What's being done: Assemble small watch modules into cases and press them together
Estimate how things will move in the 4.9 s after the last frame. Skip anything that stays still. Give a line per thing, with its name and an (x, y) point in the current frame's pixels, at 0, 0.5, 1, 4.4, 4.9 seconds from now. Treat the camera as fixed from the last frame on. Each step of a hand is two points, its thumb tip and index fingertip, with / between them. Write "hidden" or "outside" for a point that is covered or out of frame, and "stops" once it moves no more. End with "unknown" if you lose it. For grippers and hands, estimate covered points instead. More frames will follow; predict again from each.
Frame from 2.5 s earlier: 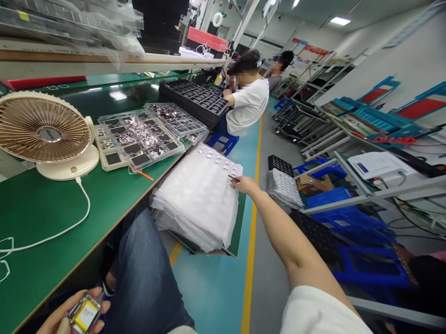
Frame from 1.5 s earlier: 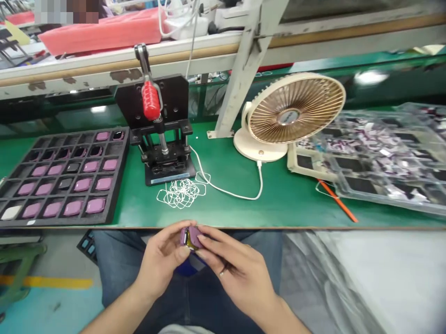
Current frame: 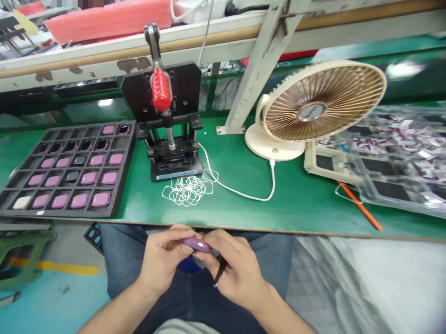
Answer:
black tweezers: (220, 270) (218, 234) (170, 133) (137, 97) (266, 196)
red-handled press lever: (161, 90) (161, 90) (162, 102) (153, 93) (159, 89)
left hand: (195, 247)/(193, 234) (184, 242)/(203, 239) (174, 181)/(176, 178) (103, 146)/(103, 142) (112, 137)/(107, 135)
right hand: (199, 252)/(195, 244) (200, 233)/(203, 257) (161, 123)/(145, 88) (144, 113)/(123, 81) (246, 185)/(236, 195)

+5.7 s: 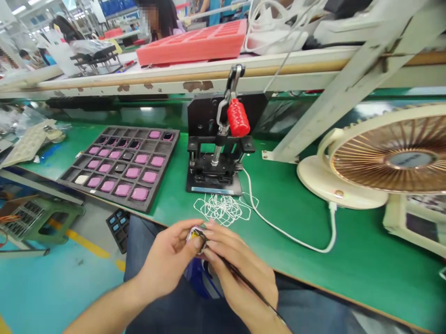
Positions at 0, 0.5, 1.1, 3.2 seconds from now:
black tweezers: (244, 281) (248, 291) (254, 308) outside
left hand: (204, 236)/(204, 221) (211, 242)/(212, 227) (213, 241)/(213, 226) unknown
right hand: (211, 252)/(207, 247) (215, 258)/(210, 252) (215, 263)/(209, 255) outside

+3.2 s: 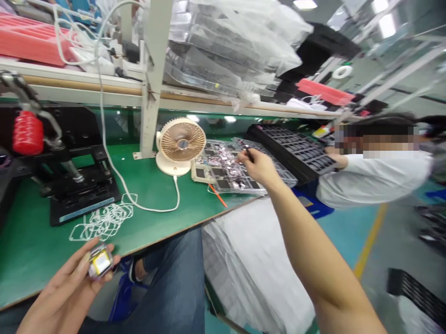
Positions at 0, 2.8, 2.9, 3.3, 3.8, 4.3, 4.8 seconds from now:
black tweezers: (249, 154) (351, 259) (344, 252) (156, 286) (138, 292) (137, 306) (120, 314)
purple watch case with module: hidden hidden (163, 279) (129, 265) (102, 273) (106, 273) (105, 267)
purple watch back cover: hidden (337, 257) (317, 242) (135, 255) (107, 270) (109, 271) (107, 265)
right hand: (241, 156)/(240, 160) (339, 251)/(347, 264) (315, 242)/(320, 250) (140, 263)/(138, 264) (116, 280)/(111, 269) (123, 278)/(109, 279) (130, 278)/(105, 274)

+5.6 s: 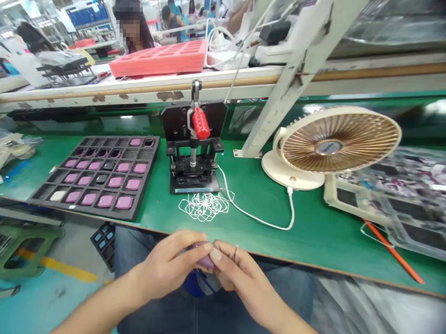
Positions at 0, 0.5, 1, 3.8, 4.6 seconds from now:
black tweezers: (235, 252) (192, 152) (204, 194) hidden (276, 222)
red-handled press lever: (201, 123) (201, 134) (195, 63) (206, 93) (200, 125)
purple watch case with module: (203, 261) (191, 189) (165, 197) hidden hidden
left hand: (197, 261)/(212, 249) (195, 190)/(197, 188) (168, 198)/(171, 194) (114, 177)/(124, 172) (112, 135)/(113, 136)
right hand: (207, 247)/(213, 270) (187, 140)/(182, 124) (196, 178)/(195, 178) (201, 105)/(197, 70) (265, 205)/(245, 212)

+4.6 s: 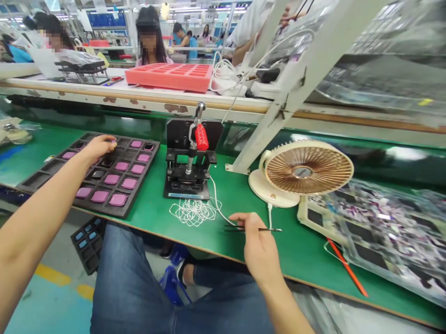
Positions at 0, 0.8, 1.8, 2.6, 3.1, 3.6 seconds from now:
black tweezers: (254, 229) (207, 270) (211, 268) (275, 259) outside outside
purple watch case with module: (111, 145) (172, 233) (177, 233) (183, 222) (194, 233) (205, 245)
left hand: (117, 132)/(117, 134) (183, 235)/(186, 225) (181, 233)/(188, 223) (175, 221)/(178, 211) unknown
right hand: (247, 214)/(230, 219) (186, 252)/(180, 242) (195, 252)/(189, 244) (254, 238)/(239, 236) (438, 254)/(437, 254) (444, 245)/outside

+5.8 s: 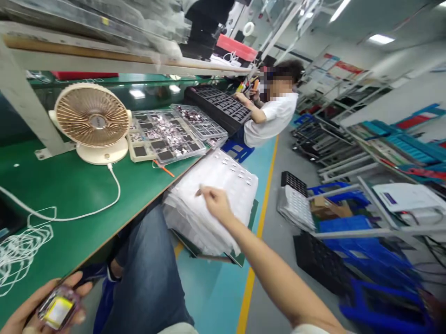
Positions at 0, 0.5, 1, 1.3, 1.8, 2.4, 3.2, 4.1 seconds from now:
black tweezers: (201, 192) (252, 179) (206, 213) (96, 295) (61, 318) (66, 327) outside outside
purple watch case with module: hidden hidden (104, 266) (59, 292) outside outside outside outside
purple watch back cover: hidden hidden hidden (65, 276) (4, 331) (4, 333) outside outside
right hand: (195, 189)/(197, 198) (247, 181)/(251, 180) unknown

